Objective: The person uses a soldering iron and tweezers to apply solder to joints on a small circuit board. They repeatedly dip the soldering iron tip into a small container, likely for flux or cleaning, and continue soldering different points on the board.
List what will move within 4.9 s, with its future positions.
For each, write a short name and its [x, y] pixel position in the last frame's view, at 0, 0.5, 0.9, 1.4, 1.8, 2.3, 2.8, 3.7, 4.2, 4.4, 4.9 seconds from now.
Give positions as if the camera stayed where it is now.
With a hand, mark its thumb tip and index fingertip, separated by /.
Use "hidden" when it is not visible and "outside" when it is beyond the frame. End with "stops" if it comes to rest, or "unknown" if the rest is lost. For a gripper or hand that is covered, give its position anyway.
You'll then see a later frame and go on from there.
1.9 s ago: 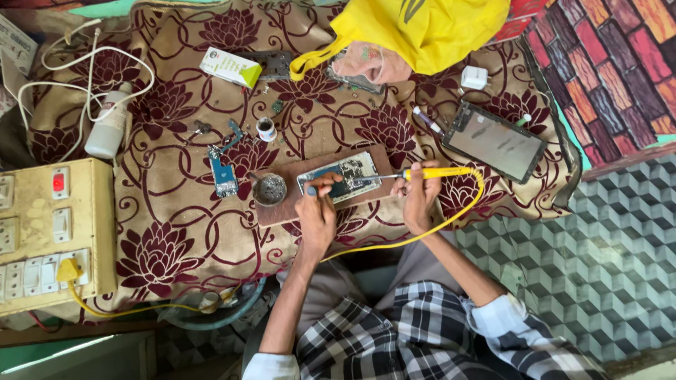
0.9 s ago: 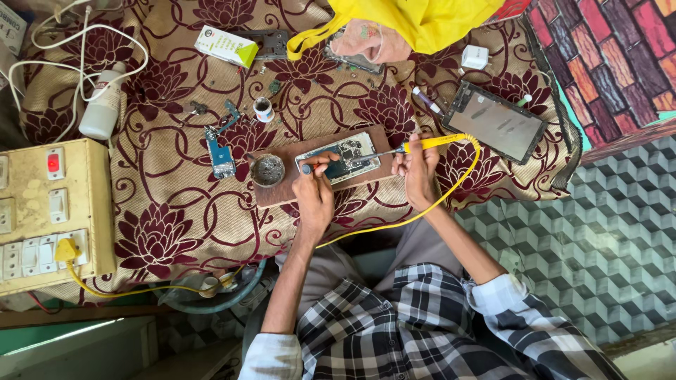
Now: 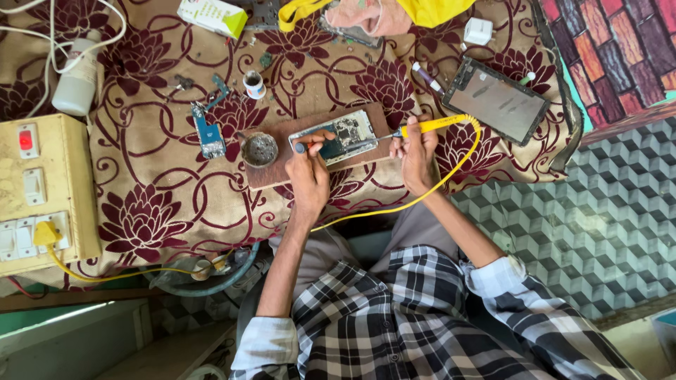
yellow soldering iron: [423, 128] [422, 128] [416, 121] [410, 106] [409, 108] [428, 125] [423, 130] [411, 108] [415, 122] [413, 127] [423, 132]
thin orange tool with grey cap: [305, 147] [308, 150] [310, 152] [310, 151] [310, 148] [303, 145] [302, 140] stops
right hand: [413, 121]/[411, 131] [411, 121]/[409, 130] [403, 111]/[405, 123] [396, 103]/[398, 117] [390, 107]/[396, 121] [417, 114]/[409, 123] [406, 120]/[406, 127] [394, 103]/[397, 118] [401, 116]/[400, 128] [399, 122]/[397, 131] [413, 122]/[411, 129]

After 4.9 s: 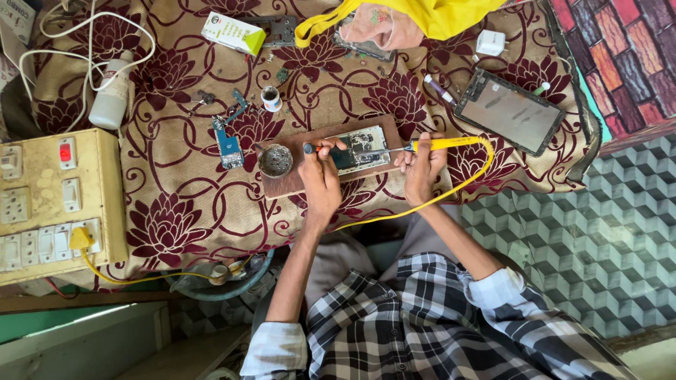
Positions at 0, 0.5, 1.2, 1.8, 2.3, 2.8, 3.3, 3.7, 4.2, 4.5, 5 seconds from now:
yellow soldering iron: [434, 145] [435, 136] [434, 128] [430, 161] [435, 162] [440, 159] [439, 153] [435, 162] [428, 163] stops
thin orange tool with grey cap: [312, 149] [319, 152] [322, 155] stops
right hand: [424, 135]/[422, 141] [418, 128]/[418, 137] [425, 120]/[422, 131] [418, 160]/[418, 158] [426, 157]/[423, 158] [432, 151]/[429, 154] [438, 152]/[426, 149] [428, 156]/[425, 156] [420, 161]/[416, 159] [419, 157]/[415, 157] [421, 154]/[417, 156]

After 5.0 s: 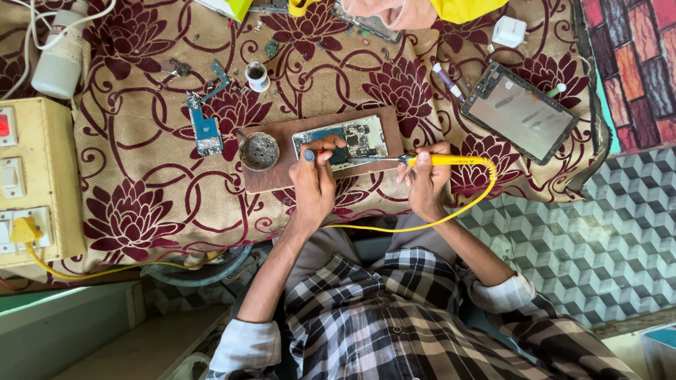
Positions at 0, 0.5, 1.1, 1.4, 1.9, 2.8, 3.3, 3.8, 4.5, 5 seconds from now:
yellow soldering iron: [433, 160] [436, 159] [438, 155] [436, 156] [442, 152] [428, 109] [425, 106] [392, 74] [415, 94] [428, 119]
thin orange tool with grey cap: [314, 155] [314, 155] [313, 153] [314, 154] [315, 155] [323, 150] [322, 150] [321, 149] [318, 149] [300, 139]
left hand: [320, 153]/[328, 147] [320, 153]/[328, 145] [320, 151]/[328, 145] [320, 151]/[328, 145] [321, 152]/[329, 147] [322, 156]/[333, 145] [321, 154]/[332, 144] [321, 155]/[332, 142] [320, 150]/[329, 144] [309, 143]/[322, 142]
right hand: [426, 154]/[420, 154] [429, 153]/[422, 153] [433, 150]/[425, 151] [428, 149]/[421, 150] [435, 142]/[428, 146] [415, 99]/[420, 111] [411, 97]/[416, 114] [374, 75]/[387, 86] [402, 88]/[409, 107] [420, 111]/[416, 119]

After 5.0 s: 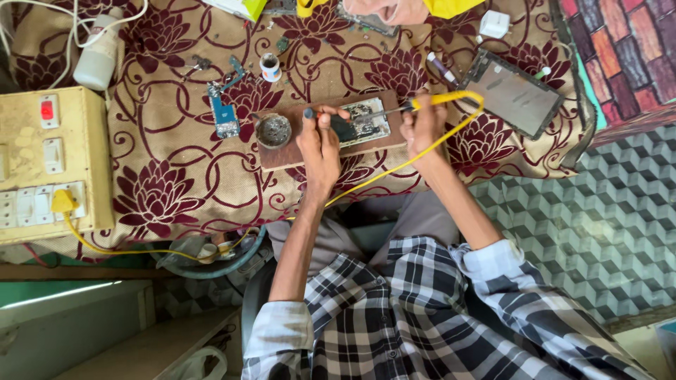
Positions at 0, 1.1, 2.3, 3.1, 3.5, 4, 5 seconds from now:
yellow soldering iron: [428, 101] [441, 117] [445, 118] stops
thin orange tool with grey cap: [314, 114] [342, 118] [342, 136] [364, 121] [345, 124] [343, 134] [332, 132]
blue phone circuit board: [348, 123] [356, 119] [351, 124] [335, 113] [335, 110] [350, 124] [344, 125]
white opened phone frame: [346, 123] [346, 123] [346, 123] [346, 123] [349, 110] [361, 126] [366, 126]
left hand: [322, 117]/[333, 116] [340, 130]/[332, 112] [334, 134]/[335, 133] [345, 135]/[347, 121] [362, 126]/[322, 118] [355, 143]/[333, 130] [347, 130]/[308, 121]
right hand: [420, 94]/[417, 103] [452, 107]/[435, 118] stops

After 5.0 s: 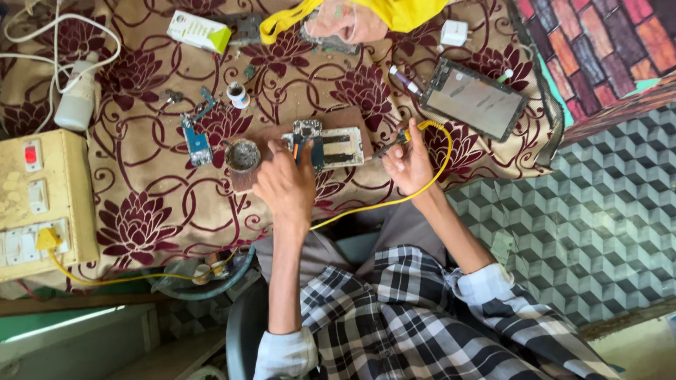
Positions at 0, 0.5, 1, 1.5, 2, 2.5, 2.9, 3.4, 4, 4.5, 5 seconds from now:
yellow soldering iron: [410, 133] [405, 129] [404, 118] [401, 114] [390, 117] stops
thin orange tool with grey cap: [296, 152] [280, 162] [259, 127] [278, 138] [282, 143] [273, 145] [301, 154] [294, 153] [286, 148] [280, 146] [279, 147]
left hand: [310, 148]/[270, 144] [296, 167]/[270, 161] [256, 128]/[262, 126] [276, 140]/[277, 133] [285, 145]/[288, 135] [279, 142]/[280, 138] [298, 159]/[303, 139] [292, 155]/[295, 143] [289, 149]/[294, 142] [285, 144]/[290, 135] [286, 141]/[289, 136]
right hand: [416, 120]/[402, 132] [410, 118]/[399, 129] [402, 114]/[393, 125] [391, 108]/[382, 116] [379, 115]/[377, 116] [378, 113]/[377, 121] [379, 115]/[378, 120] [389, 115]/[381, 117] [381, 115]/[379, 121] stops

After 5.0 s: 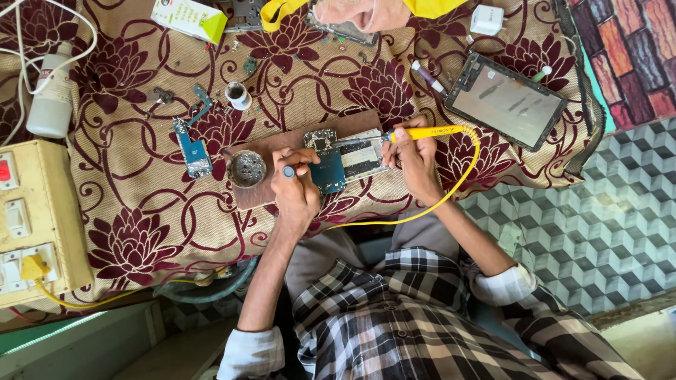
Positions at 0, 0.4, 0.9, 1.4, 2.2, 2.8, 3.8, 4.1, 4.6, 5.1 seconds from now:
yellow soldering iron: [414, 133] [409, 138] [387, 116] [387, 89] [395, 108] [392, 104] [381, 99] [382, 96] [396, 132] [399, 135]
right hand: [402, 130]/[399, 132] [394, 134]/[398, 140] [357, 110]/[370, 126] [371, 86]/[380, 98] [378, 102]/[378, 109] [375, 95]/[384, 109] [365, 94]/[376, 110] [367, 92]/[375, 110] [379, 120]/[384, 136] [381, 121]/[385, 137]

